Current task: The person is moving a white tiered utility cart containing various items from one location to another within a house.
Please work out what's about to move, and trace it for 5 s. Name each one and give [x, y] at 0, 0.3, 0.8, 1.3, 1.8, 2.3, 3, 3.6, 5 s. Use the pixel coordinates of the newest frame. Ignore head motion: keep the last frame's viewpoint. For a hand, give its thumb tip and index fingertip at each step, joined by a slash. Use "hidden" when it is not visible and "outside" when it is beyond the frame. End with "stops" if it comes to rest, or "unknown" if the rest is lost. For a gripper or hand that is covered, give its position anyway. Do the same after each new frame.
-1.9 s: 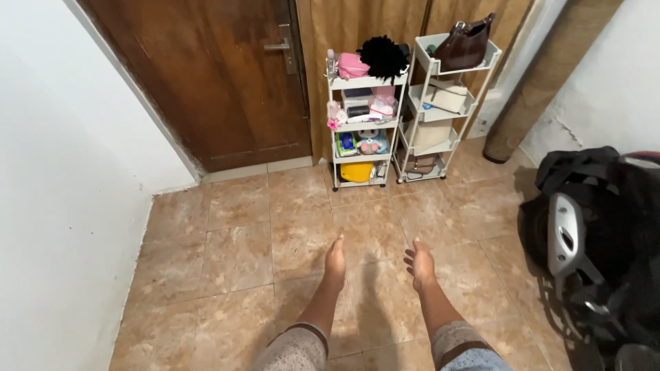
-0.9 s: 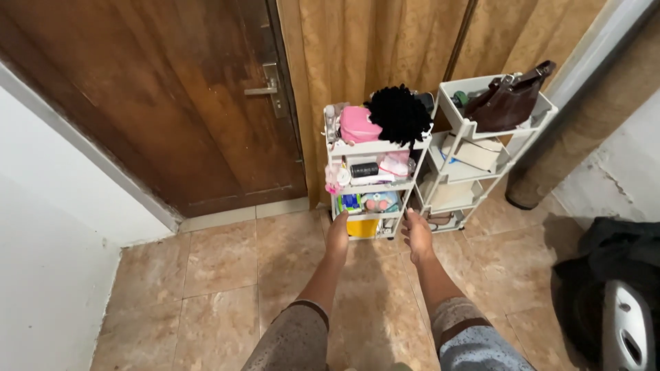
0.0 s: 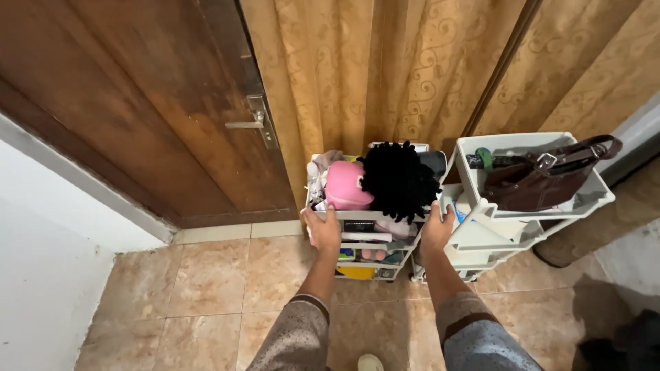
white tiered cart with pink pouch and black fluffy item: [373, 204] [374, 204] [369, 205] [363, 215] [338, 222] [334, 227] [331, 248] [322, 274] [315, 363]
left hand: [332, 206]/[304, 206] [336, 207]/[310, 208] [337, 211]/[315, 217] [324, 220]/[309, 217] [297, 232]/[292, 230] [298, 247]/[289, 245] [312, 290]/[299, 295] [320, 347]/[313, 351] outside
right hand: [436, 202]/[449, 204] [432, 204]/[430, 202] [422, 204]/[422, 199] [416, 214]/[418, 209] [390, 223]/[396, 213] [391, 222]/[390, 215] [396, 236]/[395, 231] [383, 255]/[382, 248] [384, 319]/[371, 309]

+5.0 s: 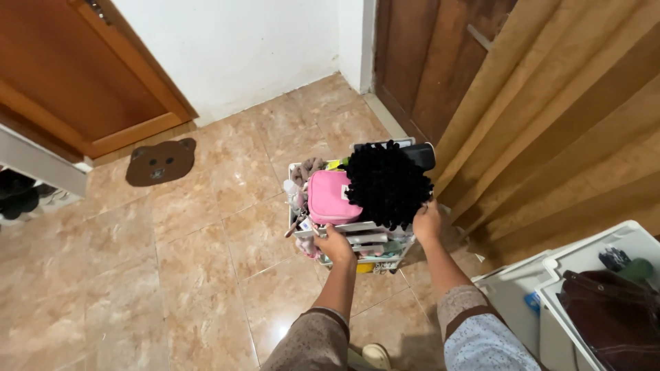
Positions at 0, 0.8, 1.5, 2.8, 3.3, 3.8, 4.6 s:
white tiered cart with pink pouch and black fluffy item: [359, 206] [318, 225] [297, 237] [183, 304] [150, 321] [118, 345] [97, 358]
left hand: [328, 224]/[317, 227] [288, 250]/[278, 258] [267, 267]/[258, 275] [141, 349]/[140, 355] outside outside [135, 361]/[136, 366]
right hand: [424, 205]/[427, 195] [378, 208]/[379, 198] [357, 219]/[357, 206] [239, 275]/[245, 260] [205, 294]/[212, 276] [173, 315]/[179, 295] [142, 325]/[154, 301]

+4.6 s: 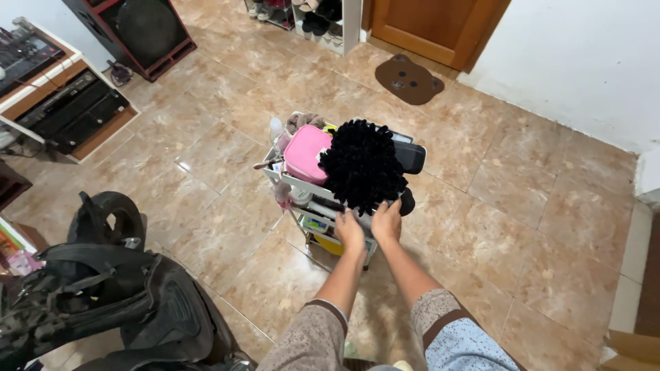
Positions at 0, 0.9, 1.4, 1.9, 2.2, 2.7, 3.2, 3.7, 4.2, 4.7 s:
white tiered cart with pink pouch and black fluffy item: [338, 183] [288, 178] [286, 163] [278, 156] [262, 154] [239, 140] [217, 127] [186, 110] [153, 89] [127, 63]
left hand: [346, 208]/[337, 209] [304, 208]/[305, 205] [300, 194]/[294, 200] [289, 187]/[285, 191] [268, 186]/[268, 189] [229, 174]/[229, 177] [201, 158]/[199, 163] [168, 139]/[170, 146] [140, 114]/[141, 121] [113, 86]/[115, 92]
right hand: [384, 200]/[398, 194] [312, 203]/[321, 199] [335, 183]/[335, 180] [328, 153]/[327, 139] [308, 160]/[311, 153] [287, 153]/[289, 144] [261, 142]/[266, 135] [230, 125]/[234, 120] [199, 100]/[203, 96] [167, 75]/[171, 68]

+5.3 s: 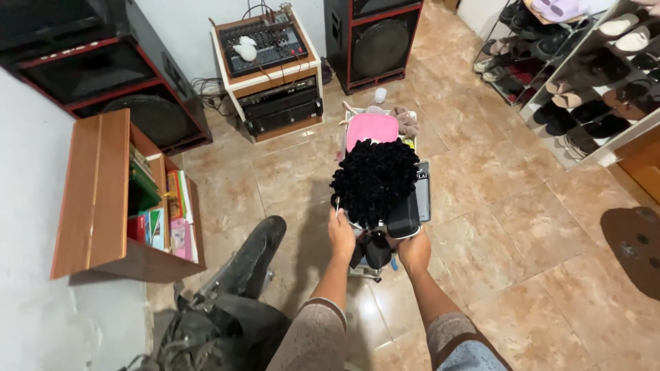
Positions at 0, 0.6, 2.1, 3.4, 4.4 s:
white tiered cart with pink pouch and black fluffy item: [377, 189] [375, 143] [396, 58] [439, 21] [466, 17]
left hand: [341, 211]/[339, 206] [334, 155]/[334, 155] [359, 61]/[362, 65] [406, 15]/[407, 18] [442, 4]/[442, 8]
right hand: [405, 233]/[411, 226] [392, 186]/[396, 186] [393, 97]/[401, 98] [414, 48]/[416, 57] [426, 33]/[428, 39]

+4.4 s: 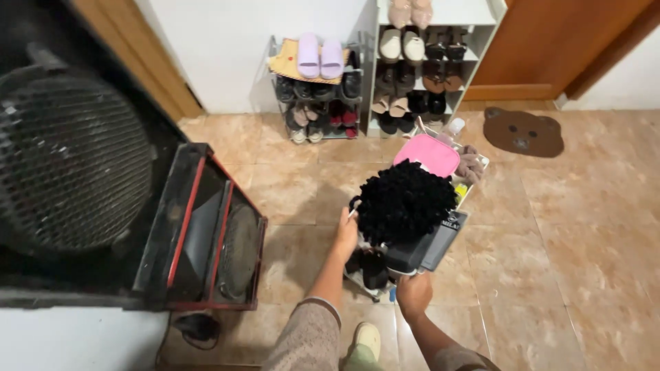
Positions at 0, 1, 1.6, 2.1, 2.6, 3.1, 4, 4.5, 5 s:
white tiered cart with pink pouch and black fluffy item: [408, 209] [441, 172] [445, 160] [470, 162] [515, 164] [573, 170] outside outside outside
left hand: [355, 213]/[357, 215] [392, 154]/[395, 156] [401, 132]/[402, 136] [427, 133]/[425, 136] [472, 133]/[471, 135] [529, 138]/[523, 141] outside/[654, 170] outside outside
right hand: [408, 270]/[411, 269] [405, 212]/[410, 217] [404, 195]/[405, 198] [430, 198]/[436, 195] [472, 197]/[478, 194] [531, 200]/[538, 201] outside/[659, 238] outside outside

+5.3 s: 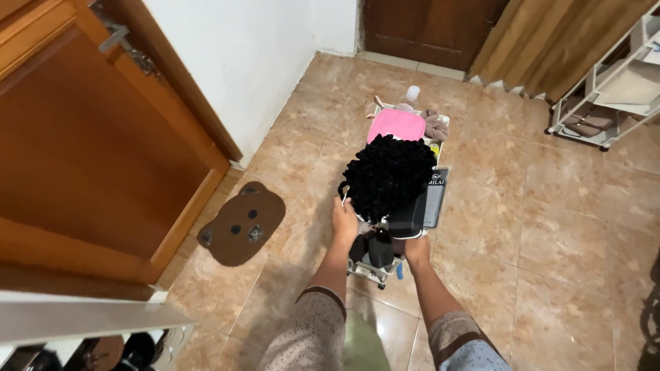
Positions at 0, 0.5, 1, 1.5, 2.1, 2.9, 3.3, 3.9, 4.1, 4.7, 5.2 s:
white tiered cart with pink pouch and black fluffy item: [391, 184] [371, 131] [346, 83] [346, 46] [330, 15] outside outside outside outside outside outside
left hand: [347, 199]/[346, 201] [337, 145]/[336, 150] [316, 94]/[316, 98] [322, 56]/[323, 62] [310, 20]/[304, 25] outside outside outside outside outside outside
right hand: [409, 227]/[406, 229] [395, 167]/[391, 171] [371, 118]/[369, 122] [369, 75]/[368, 83] [350, 38]/[351, 40] [341, 12]/[343, 18] outside outside outside outside outside

